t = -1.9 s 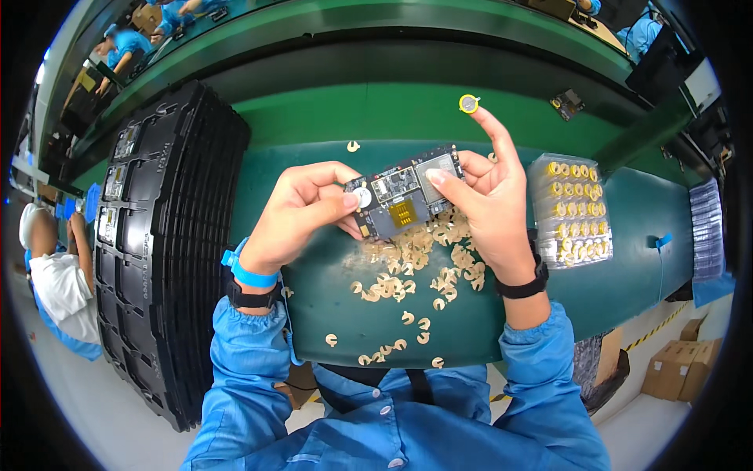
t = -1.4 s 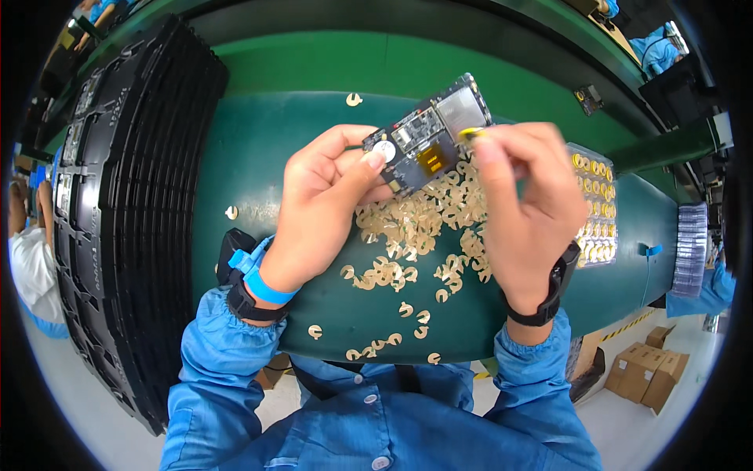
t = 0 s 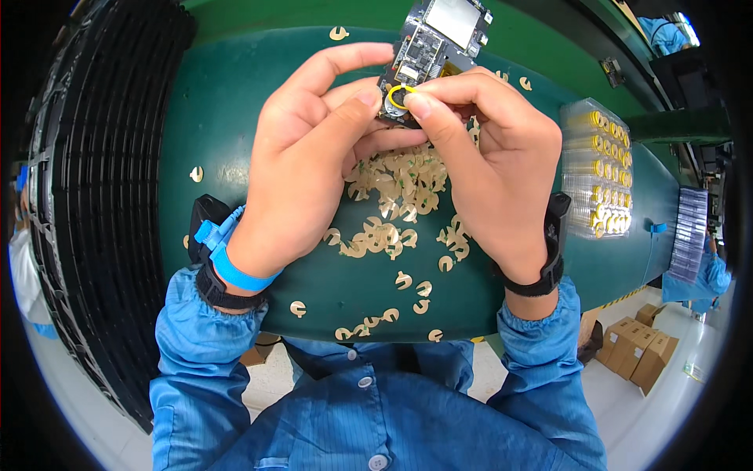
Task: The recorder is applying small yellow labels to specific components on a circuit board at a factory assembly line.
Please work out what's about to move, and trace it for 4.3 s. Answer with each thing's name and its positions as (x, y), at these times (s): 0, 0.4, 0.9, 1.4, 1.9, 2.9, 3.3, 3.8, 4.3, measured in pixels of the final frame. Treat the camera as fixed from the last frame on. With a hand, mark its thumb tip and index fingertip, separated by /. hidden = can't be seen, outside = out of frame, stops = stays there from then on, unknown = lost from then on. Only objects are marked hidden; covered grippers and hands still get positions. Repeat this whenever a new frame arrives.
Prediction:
black circuit board: (432, 57) (425, 60) (421, 69) (411, 79) (416, 79) (403, 99) (400, 100) (402, 106) (398, 108)
left hand: (374, 87)/(394, 55) (370, 91)/(382, 50) (373, 96)/(384, 49) (361, 95)/(378, 53) (373, 105)/(368, 49) (381, 102)/(366, 49) (382, 105)/(368, 51) (385, 105)/(365, 50) (384, 102)/(359, 50)
right hand: (425, 107)/(422, 98) (423, 107)/(421, 100) (424, 108)/(425, 99) (421, 103)/(419, 100) (429, 116)/(436, 101) (439, 126)/(447, 105) (436, 132)/(444, 112) (431, 140)/(439, 115) (434, 135)/(443, 109)

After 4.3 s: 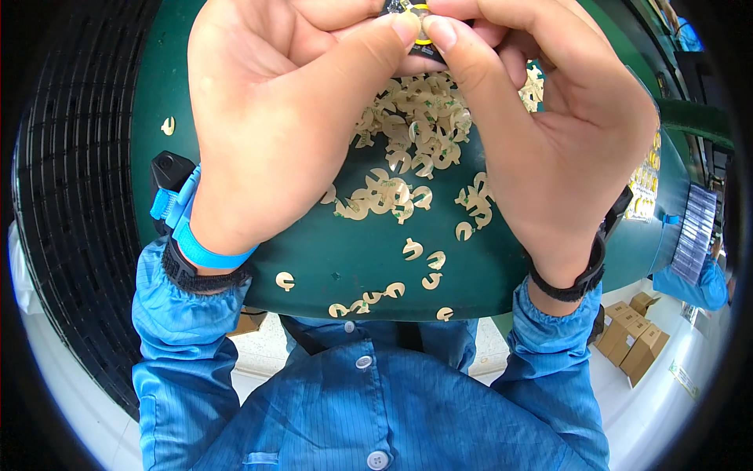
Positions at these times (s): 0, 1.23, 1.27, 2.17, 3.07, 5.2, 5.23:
black circuit board: (421, 26) (430, 30) (430, 30) (434, 35) (438, 23) outside outside
yellow-rimmed coin cell: (421, 25) (422, 32) (422, 32) (428, 36) (426, 42) (422, 9) (424, 9)
left hand: (404, 12)/outside (411, 17)/outside (411, 16)/outside (416, 27)/outside (412, 32)/outside outside (387, 0)/outside
right hand: (464, 69)/(479, 36) (469, 71)/(484, 29) (468, 71)/(484, 29) (469, 70)/(483, 24) (466, 70)/(482, 16) (520, 13)/outside (520, 13)/outside

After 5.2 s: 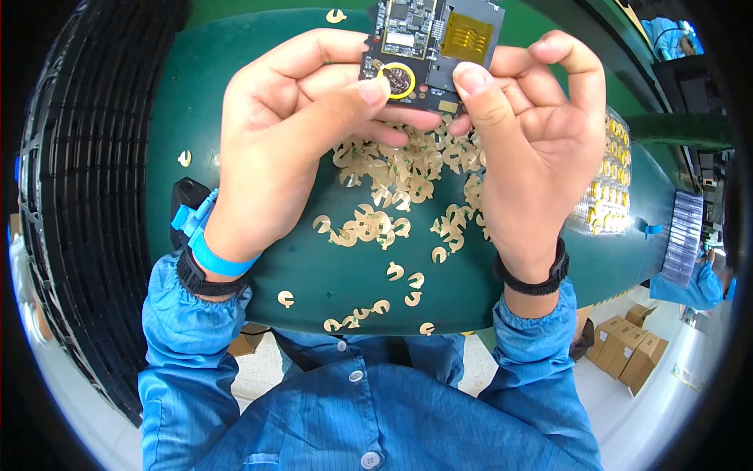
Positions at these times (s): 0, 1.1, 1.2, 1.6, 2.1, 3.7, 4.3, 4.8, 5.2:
black circuit board: (433, 42) outside outside outside outside (433, 14) (418, 15) (427, 4) outside
yellow-rimmed coin cell: (397, 80) (384, 85) (385, 87) (382, 86) (393, 82) (390, 84) (373, 87) (386, 80) (421, 23)
left hand: (367, 77)/(395, 49) (391, 82)/(399, 62) (391, 83)/(400, 64) (387, 83)/(398, 59) (391, 90)/(403, 56) (382, 88)/(397, 58) (382, 82)/(393, 63) (390, 81)/(398, 62) (327, 37)/(336, 23)
right hand: (471, 77)/(530, 39) (451, 86)/(508, 58) (451, 87)/(508, 59) (452, 87)/(506, 56) (454, 86)/(506, 56) (452, 82)/(496, 57) (443, 86)/(486, 59) (449, 78)/(490, 57) (464, 16)/(491, 5)

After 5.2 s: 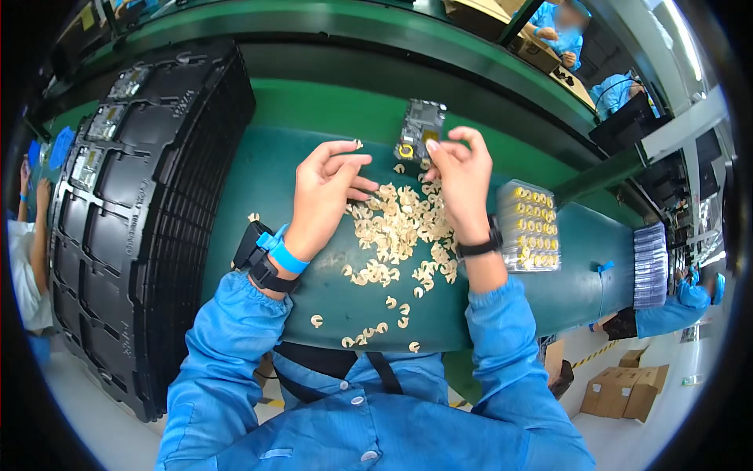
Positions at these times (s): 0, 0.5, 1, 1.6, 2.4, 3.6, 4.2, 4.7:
black circuit board: (421, 132) (442, 110) (504, 137) stops
yellow-rimmed coin cell: (405, 151) (450, 151) (508, 153) (508, 153) (508, 153) (508, 153) (508, 153) hidden
yellow-rimmed coin cell: hidden hidden hidden (521, 256) (393, 191) (389, 188) (391, 198) (407, 199)
left hand: (357, 159)/(359, 148) (344, 157)/(349, 153) (334, 150)/(338, 151) (334, 153)/(339, 152) (384, 191)/(388, 187) (381, 188)/(388, 186) (376, 196)/(389, 187) (385, 192)/(395, 178)
right hand: (429, 143)/(445, 132) (439, 141)/(442, 135) (522, 223)/(522, 213) (524, 269)/(530, 258) (403, 193)/(393, 186) (399, 200)/(401, 201) (408, 190)/(391, 201) (416, 195)/(410, 200)

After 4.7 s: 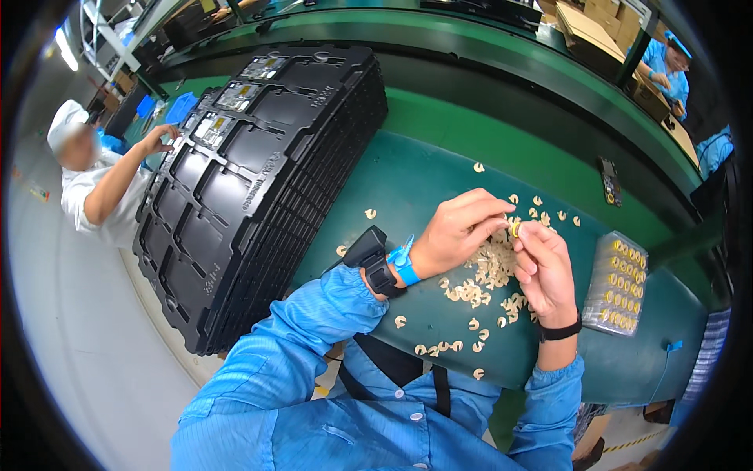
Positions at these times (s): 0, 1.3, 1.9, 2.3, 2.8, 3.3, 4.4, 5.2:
black circuit board: (212, 130) (222, 121) (515, 172) (535, 208) (522, 197) hidden (525, 213) (537, 214)
yellow-rimmed coin cell: (515, 230) (522, 200) (599, 181) (609, 189) (531, 222) (508, 229) (506, 226) (515, 223)
left hand: (497, 218)/(509, 207) (207, 132)/(223, 109) (520, 145)/(508, 134) (512, 216)/(512, 219) (495, 212)/(504, 209) unknown
right hand: (524, 228)/(518, 232) (521, 215)/(520, 204) (556, 232)/(594, 184) (569, 212)/(602, 190) (545, 227)/(544, 222) (518, 236)/(517, 230) (517, 233)/(519, 224) (516, 233)/(523, 221)

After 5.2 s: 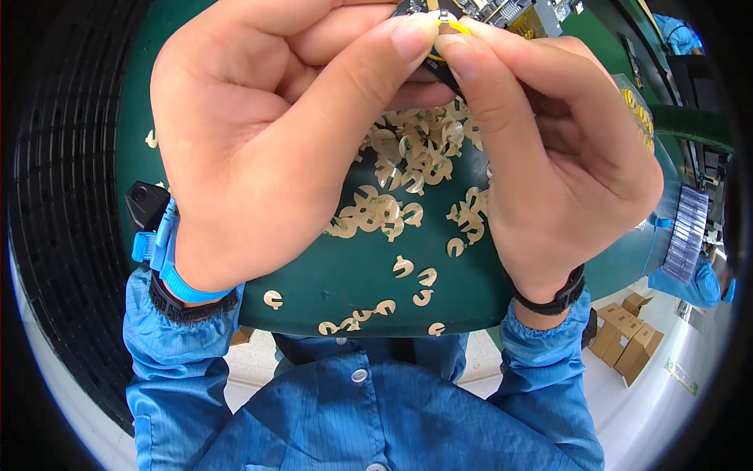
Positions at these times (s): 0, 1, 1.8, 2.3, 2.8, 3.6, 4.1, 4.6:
black circuit board: (488, 24) (443, 38) (461, 11) outside outside outside outside outside
yellow-rimmed coin cell: (448, 38) (427, 28) (410, 17) (399, 10) (397, 16) (386, 25) (369, 21) outside
right hand: (456, 67)/(474, 31) (448, 69)/(448, 22) (450, 52)/outside (452, 78)/(443, 8) (451, 81)/(434, 9) (440, 89)/(421, 19) (461, 63)/outside outside

